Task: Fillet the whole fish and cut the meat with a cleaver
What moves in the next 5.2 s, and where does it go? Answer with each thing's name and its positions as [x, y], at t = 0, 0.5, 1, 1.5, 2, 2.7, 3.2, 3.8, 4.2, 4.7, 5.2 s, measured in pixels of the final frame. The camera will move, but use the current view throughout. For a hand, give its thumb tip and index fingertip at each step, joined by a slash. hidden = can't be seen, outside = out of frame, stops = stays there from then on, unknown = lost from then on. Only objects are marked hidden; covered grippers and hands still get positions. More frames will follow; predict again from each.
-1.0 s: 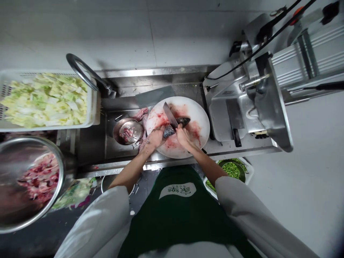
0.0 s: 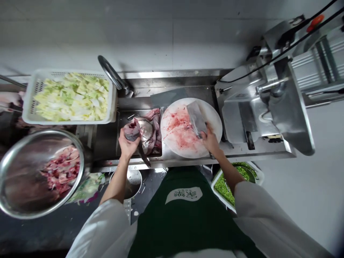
steel cleaver: [197, 119] [219, 131] [222, 141] [220, 138] [209, 131] [198, 132] [197, 131] [182, 128] [183, 119] [180, 122] [182, 129]
fish body: [135, 137] [146, 132] [149, 141] [152, 148] stops
fish head: [201, 124] [201, 124] [201, 124] [206, 125] [183, 137] [185, 136] [182, 135] [181, 140] [179, 138] [176, 138] [175, 139]
left hand: [143, 133]/[133, 127] [150, 128]/[147, 118] unknown
right hand: [203, 132]/[204, 129] [220, 146]/[220, 146] [224, 153]/[225, 154] [223, 151]/[222, 151] [215, 146]/[213, 145] [204, 145]/[204, 143] [204, 142]/[203, 142] [193, 145]/[189, 140] [191, 138]/[189, 134] [187, 139]/[186, 136] [189, 142]/[188, 139]

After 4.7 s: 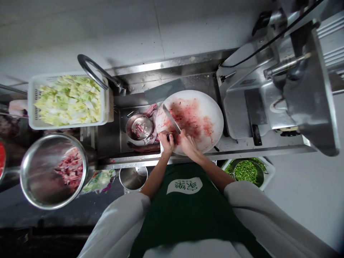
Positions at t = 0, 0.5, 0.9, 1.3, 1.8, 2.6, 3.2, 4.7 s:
steel cleaver: [172, 120] [177, 126] [192, 124] [191, 123] [179, 112] [216, 115] [222, 125] [185, 125]
fish head: [170, 137] [170, 137] [169, 136] [169, 129] [175, 132] [177, 127] [172, 128] [182, 140]
left hand: [171, 135]/[170, 134] [176, 137]/[168, 133] [173, 140]/[175, 135] [172, 128]/[171, 127] [175, 129]/[176, 131] [183, 128]/[184, 126] unknown
right hand: [180, 137]/[180, 134] [184, 139]/[184, 136] [200, 139]/[200, 133] [199, 139]/[199, 132] [188, 131]/[186, 127] [218, 131]/[219, 128] [223, 139]/[224, 138] [196, 142]/[197, 141]

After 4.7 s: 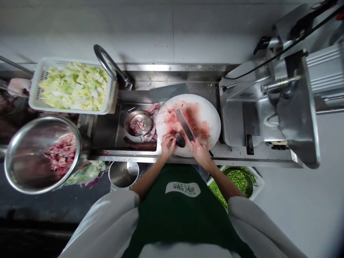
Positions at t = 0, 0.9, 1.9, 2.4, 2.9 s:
steel cleaver: [185, 125] [183, 139] [178, 133] [182, 133] [184, 140]
right hand: [193, 143]/[194, 142] [195, 154]/[195, 153] [191, 148]/[191, 146] stops

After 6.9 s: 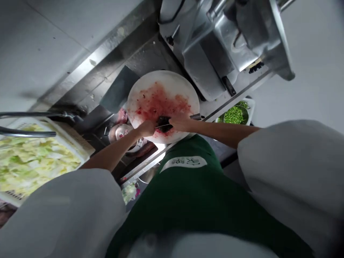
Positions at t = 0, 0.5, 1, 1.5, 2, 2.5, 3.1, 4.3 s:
steel cleaver: [163, 126] [159, 120] [159, 126] [161, 124] [158, 122] [160, 122] [171, 124] [163, 118]
left hand: [157, 132]/[159, 133] [158, 128]/[157, 125] [164, 126]/[159, 126] [152, 129]/[155, 128] [150, 126]/[154, 127] [150, 125]/[153, 125] [163, 135]/[166, 128] [157, 137]/[155, 135]

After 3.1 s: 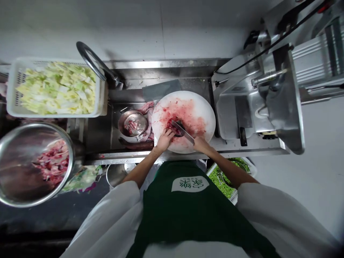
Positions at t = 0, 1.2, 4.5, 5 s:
steel cleaver: [183, 132] [182, 123] [172, 130] [180, 124]
left hand: [171, 136]/[176, 133] [166, 134]/[165, 131] outside [135, 227]/[136, 223]
right hand: [192, 144]/[191, 142] [190, 135]/[190, 131] [178, 137]/[180, 133] [185, 137]/[187, 136]

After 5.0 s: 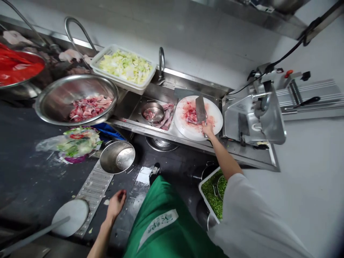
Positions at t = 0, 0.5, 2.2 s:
steel cleaver: [200, 110] [200, 110] [192, 120]
fish head: [192, 117] [190, 121] [175, 92]
left hand: [127, 193]/[127, 192] [191, 122]/[193, 121] [187, 89]/[184, 89]
right hand: [202, 120]/[202, 122] [200, 122]/[200, 126] [201, 130]/[199, 132]

